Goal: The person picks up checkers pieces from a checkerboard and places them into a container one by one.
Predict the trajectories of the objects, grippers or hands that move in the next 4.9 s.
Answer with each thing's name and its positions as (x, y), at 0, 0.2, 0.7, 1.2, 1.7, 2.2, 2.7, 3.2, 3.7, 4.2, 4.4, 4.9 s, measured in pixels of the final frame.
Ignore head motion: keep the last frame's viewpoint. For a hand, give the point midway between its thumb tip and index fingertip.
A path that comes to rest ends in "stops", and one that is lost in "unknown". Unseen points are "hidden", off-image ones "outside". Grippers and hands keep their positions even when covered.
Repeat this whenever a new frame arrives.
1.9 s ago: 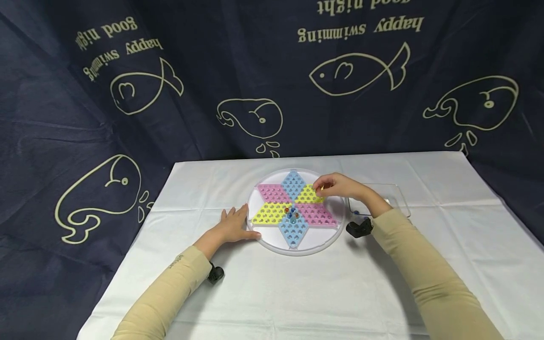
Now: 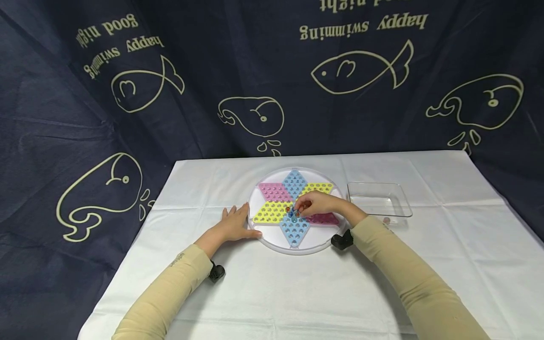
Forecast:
red glass marble: (298, 214) (298, 214) (298, 213) (298, 214) (298, 212) (301, 206) (309, 200) (319, 194) (331, 189) (344, 184) (349, 182) (358, 181)
right hand: (303, 215) (303, 216) (303, 218) (303, 218) (303, 214) (307, 210) (314, 204) (323, 198) (335, 192) (349, 187) (353, 185) (362, 183)

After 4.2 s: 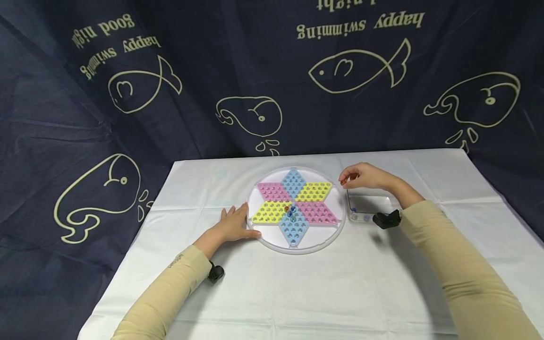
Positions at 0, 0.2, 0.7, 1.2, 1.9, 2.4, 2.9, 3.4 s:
red glass marble: (343, 183) (347, 182) (356, 180) (367, 177) (377, 178) (381, 179) (373, 201) (373, 201)
right hand: (347, 186) (351, 184) (360, 182) (370, 181) (381, 180) (385, 182) (380, 182) (355, 182)

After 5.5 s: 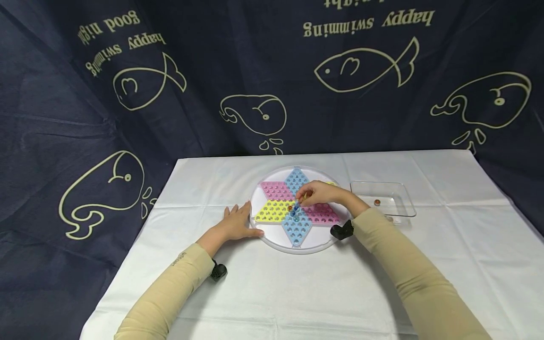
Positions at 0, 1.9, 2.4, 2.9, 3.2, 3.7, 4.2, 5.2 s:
blue glass marble: (297, 208) (297, 207) (303, 202) (310, 196) (315, 192) (326, 187) (337, 184) (357, 182)
right hand: (304, 204) (303, 209) (308, 204) (316, 199) (320, 195) (332, 189) (341, 186) (361, 185)

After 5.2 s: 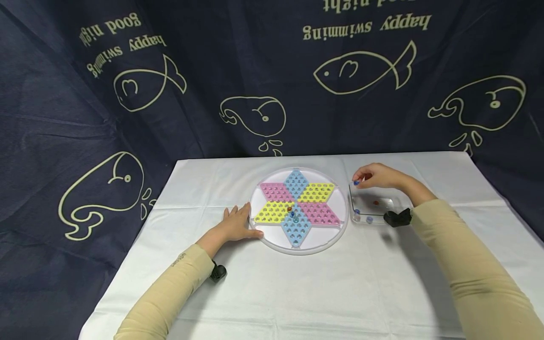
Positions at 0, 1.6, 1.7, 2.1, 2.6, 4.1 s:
blue glass marble: (356, 183) (380, 183) (381, 183) (358, 208) (358, 208) hidden
right hand: (360, 186) (386, 185) (386, 185) (386, 185) (376, 183) (313, 198)

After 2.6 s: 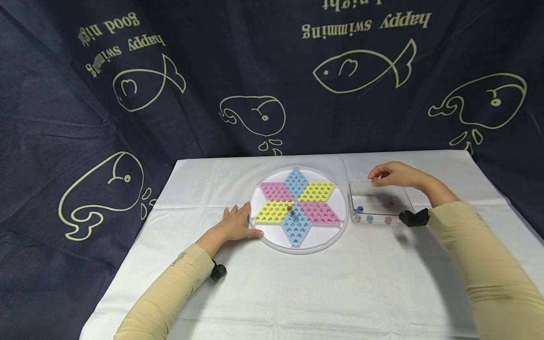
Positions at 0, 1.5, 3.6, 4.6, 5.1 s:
right hand: (376, 183) (313, 197) (292, 210) (298, 209) (302, 212)

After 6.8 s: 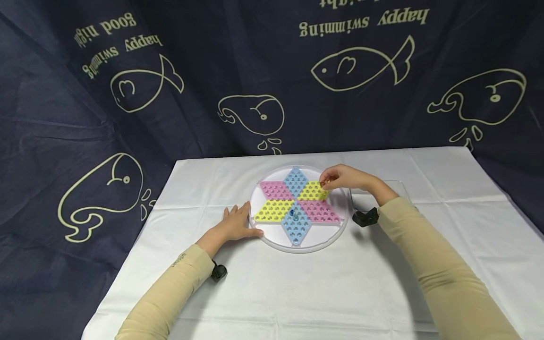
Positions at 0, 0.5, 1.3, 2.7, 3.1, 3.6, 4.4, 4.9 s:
red glass marble: (323, 184) (340, 178) (364, 173) (384, 177) (363, 208) (363, 208) (363, 208) hidden
right hand: (327, 187) (344, 181) (369, 176) (392, 174) (390, 176) (366, 180) (324, 191) (310, 198)

